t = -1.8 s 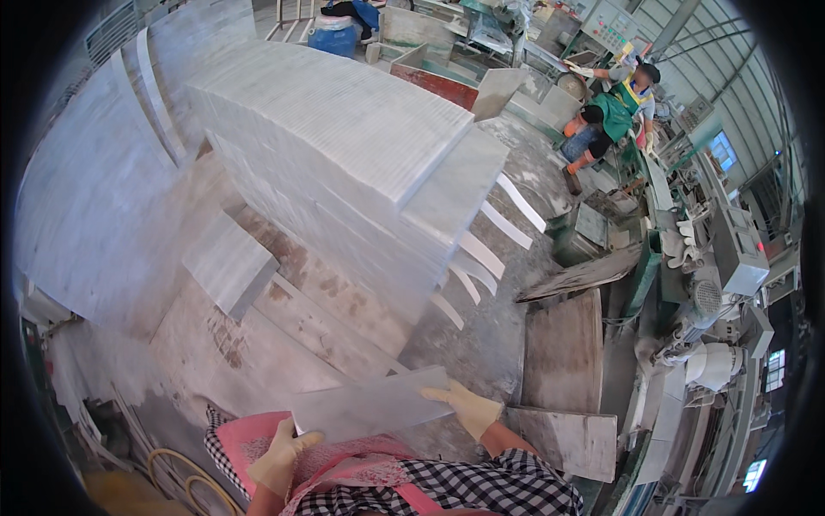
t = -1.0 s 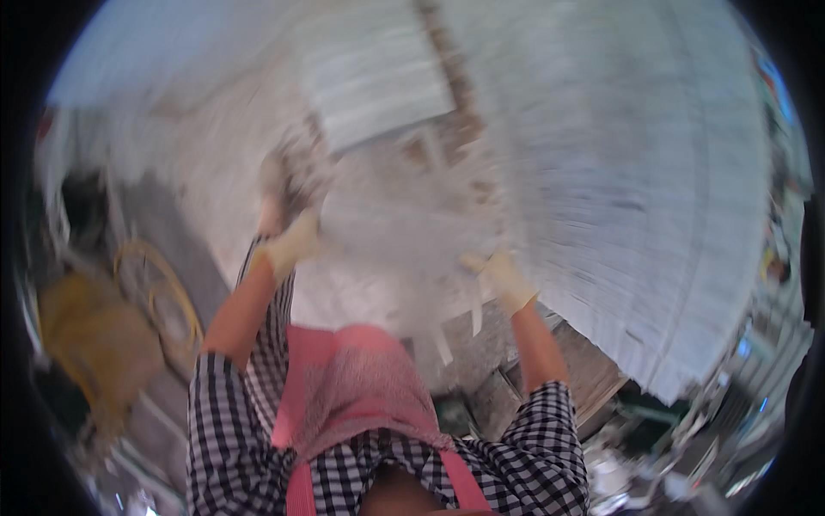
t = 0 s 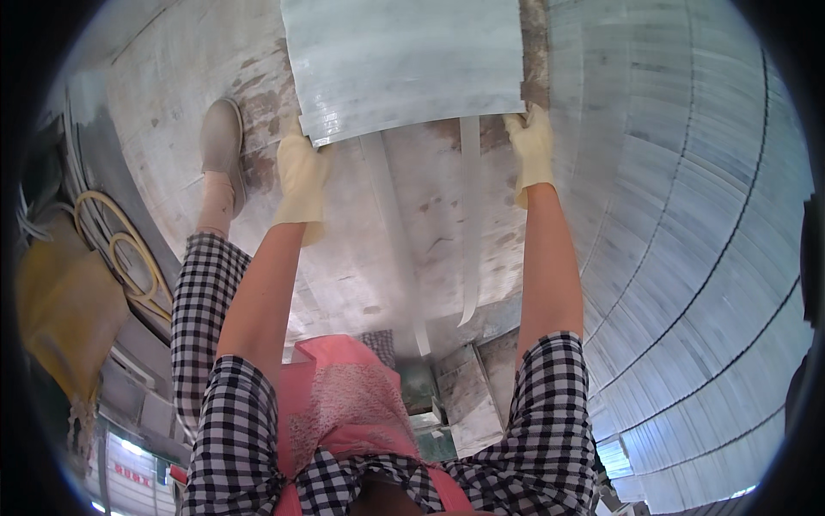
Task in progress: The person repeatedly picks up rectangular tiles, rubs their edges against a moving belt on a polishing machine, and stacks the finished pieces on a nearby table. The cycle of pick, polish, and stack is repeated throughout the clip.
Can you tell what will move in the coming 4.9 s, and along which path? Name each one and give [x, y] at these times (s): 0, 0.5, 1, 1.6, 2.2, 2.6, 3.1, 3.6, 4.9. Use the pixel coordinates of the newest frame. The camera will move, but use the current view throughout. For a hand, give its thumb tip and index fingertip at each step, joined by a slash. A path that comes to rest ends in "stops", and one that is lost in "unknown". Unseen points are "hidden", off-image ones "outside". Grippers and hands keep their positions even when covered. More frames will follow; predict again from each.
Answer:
bunch of grey stone tiles: [415, 114] [414, 107] [411, 104] [409, 115] [424, 124] [429, 132] stops
left hand: [319, 132]/[304, 113] [313, 121]/[305, 98] [298, 103]/[301, 102] [323, 151]/[296, 123] [336, 121]/[309, 90] [278, 129]/[282, 113] [248, 145]/[275, 137] [267, 243]/[290, 225] [267, 368]/[271, 350]
right hand: [503, 108]/[520, 96] [518, 83]/[518, 71] [509, 65]/[511, 56] [561, 107]/[539, 95] [528, 79]/[528, 78] [511, 168]/[541, 147] [472, 353]/[469, 349] [503, 389]/[504, 364] [437, 397]/[433, 388]

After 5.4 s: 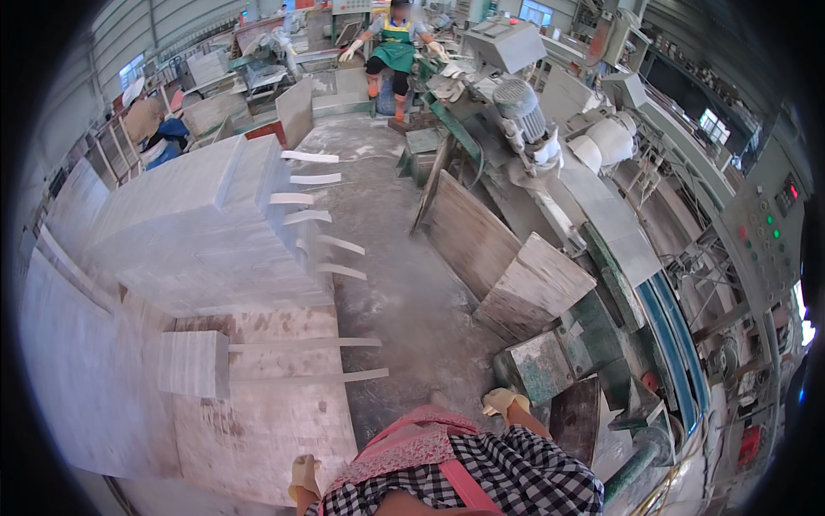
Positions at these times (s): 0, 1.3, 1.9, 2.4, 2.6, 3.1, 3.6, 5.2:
grey rectangular stone tile: hidden [612, 227] [612, 227] [612, 227] [612, 227] [612, 227] [620, 249] [640, 254]
left hand: [310, 456]/[312, 459] [508, 275]/[503, 275] [603, 235]/[603, 227] [606, 239]/[607, 227] [607, 239]/[607, 228] [608, 241]/[608, 229] [604, 240]/[606, 233] [641, 246]/[638, 248]
right hand: [485, 400]/[485, 407] [570, 432]/[564, 433] [660, 324]/[652, 330] [641, 298]/[649, 302] [645, 292]/[653, 299] [655, 292]/[656, 301] [646, 282]/[650, 281] [637, 261]/[644, 264]

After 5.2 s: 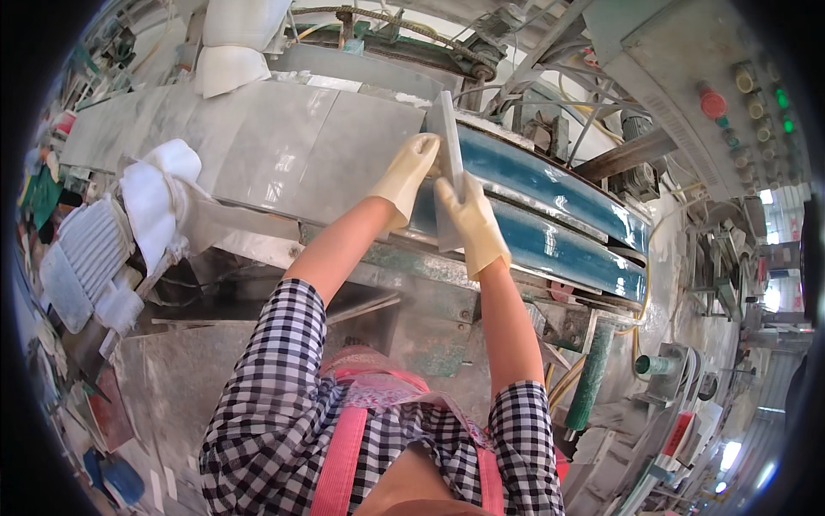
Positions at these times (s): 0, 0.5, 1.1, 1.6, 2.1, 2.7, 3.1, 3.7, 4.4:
bunch of grey stone tiles: [449, 165] [445, 151] [428, 153] [424, 143] [434, 154] stops
grey rectangular stone tile: [365, 155] [378, 159] [419, 152] hidden hidden hidden hidden hidden hidden
grey rectangular stone tile: [281, 148] [281, 148] [281, 148] [331, 155] [394, 158] hidden hidden hidden hidden
grey rectangular stone tile: hidden hidden [247, 141] [247, 141] [247, 141] [296, 142] [311, 136] hidden hidden
grey rectangular stone tile: hidden hidden hidden hidden [225, 134] [225, 134] [225, 134] [225, 134] [261, 134]
left hand: [436, 148]/[431, 142] [406, 162]/[393, 136] [413, 139]/[418, 143] [370, 156]/[348, 126] [380, 134]/[384, 133] [333, 149]/[308, 117] [321, 131]/[316, 117] [407, 138]/[413, 139] [294, 137]/[278, 121]
right hand: [446, 189]/[462, 169] [443, 202]/[463, 180] [431, 174]/[449, 169] [433, 180]/[450, 173] [443, 179]/[461, 166] [445, 181]/[462, 175] [447, 183]/[468, 170] [440, 185]/[468, 171] [452, 190]/[481, 171]

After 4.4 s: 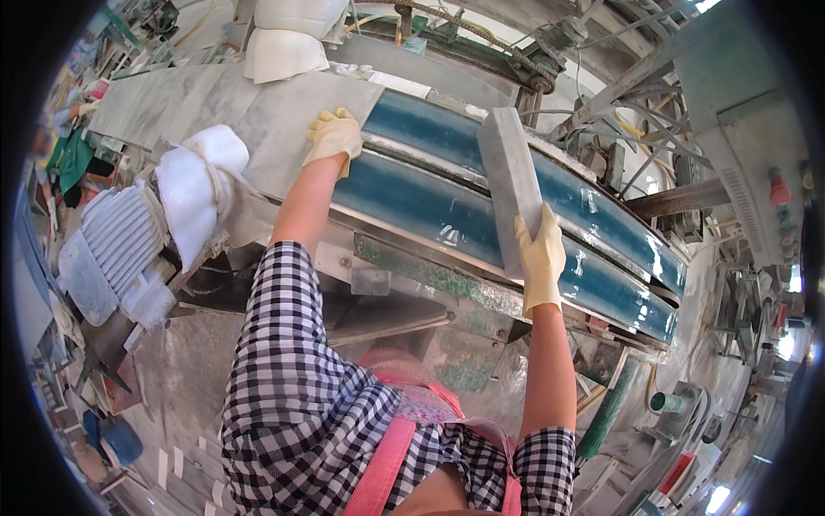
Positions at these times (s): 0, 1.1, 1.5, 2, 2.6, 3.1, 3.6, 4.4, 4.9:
bunch of grey stone tiles: [512, 183] [510, 178] [501, 187] [466, 205] [477, 205] [480, 199] [486, 200] [426, 340] [358, 403]
left hand: [352, 137]/[335, 117] [489, 124]/[505, 112] [490, 135]/[496, 131] [441, 178]/[441, 146] [409, 168]/[409, 145] [421, 193]/[429, 151] [422, 199]/[419, 158] [373, 366]/[360, 327] [365, 448]/[348, 439]
right hand: [517, 220]/[548, 203] [502, 222]/[535, 207] [502, 225]/[530, 203] [511, 242]/[524, 195] [530, 244]/[549, 216] [519, 248]/[547, 213] [519, 242]/[537, 217] [491, 353]/[484, 336] [377, 346]/[374, 333]

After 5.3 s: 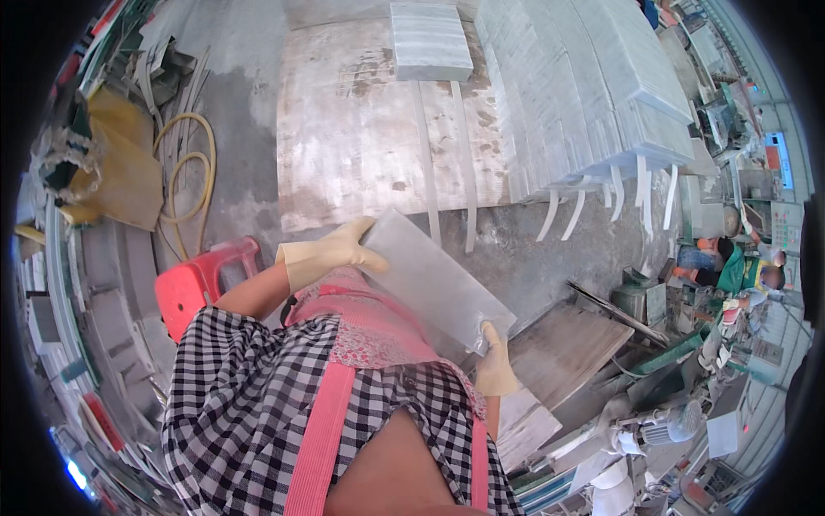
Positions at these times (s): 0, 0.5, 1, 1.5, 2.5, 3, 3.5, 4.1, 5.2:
bunch of grey stone tiles: [436, 279] [435, 165] [476, 132] [453, 101] [455, 81] [443, 87] [444, 86] [450, 93] [456, 91]
left hand: [381, 272]/[379, 230] [386, 161]/[379, 145] [420, 136]/[411, 127] [408, 115]/[402, 109] [390, 83]/[387, 90] [411, 92]/[402, 91] [402, 88]/[405, 98] [393, 79]/[401, 82] [394, 79]/[389, 70]
right hand: [486, 327]/[484, 318] [484, 216]/[487, 212] [515, 185]/[516, 183] [489, 136]/[491, 134] [495, 92]/[498, 90] [485, 92]/[491, 98] [487, 83]/[487, 100] [495, 109]/[501, 100] [501, 93]/[505, 106]

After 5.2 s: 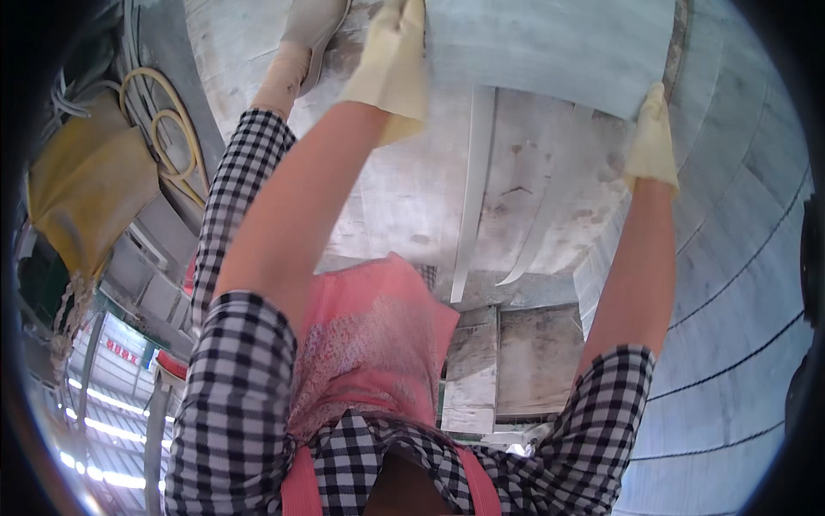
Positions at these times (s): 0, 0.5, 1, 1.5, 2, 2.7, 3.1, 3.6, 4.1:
bunch of grey stone tiles: [541, 75] [552, 108] stops
left hand: outside [178, 232]/[177, 219] [219, 251]/[219, 241] [254, 305]/[253, 300] [279, 357]/[281, 350] [287, 367]/[291, 361] [288, 347]/[292, 339] [282, 286]/[286, 278] [278, 263]/[279, 262]
right hand: [661, 88]/[653, 95] [507, 305]/[511, 299] [519, 335]/[508, 328] [618, 228]/[601, 206] [657, 101]/[638, 101] [644, 108]/[638, 110] [594, 182]/[603, 173] [493, 339]/[495, 332] [535, 329]/[532, 318]

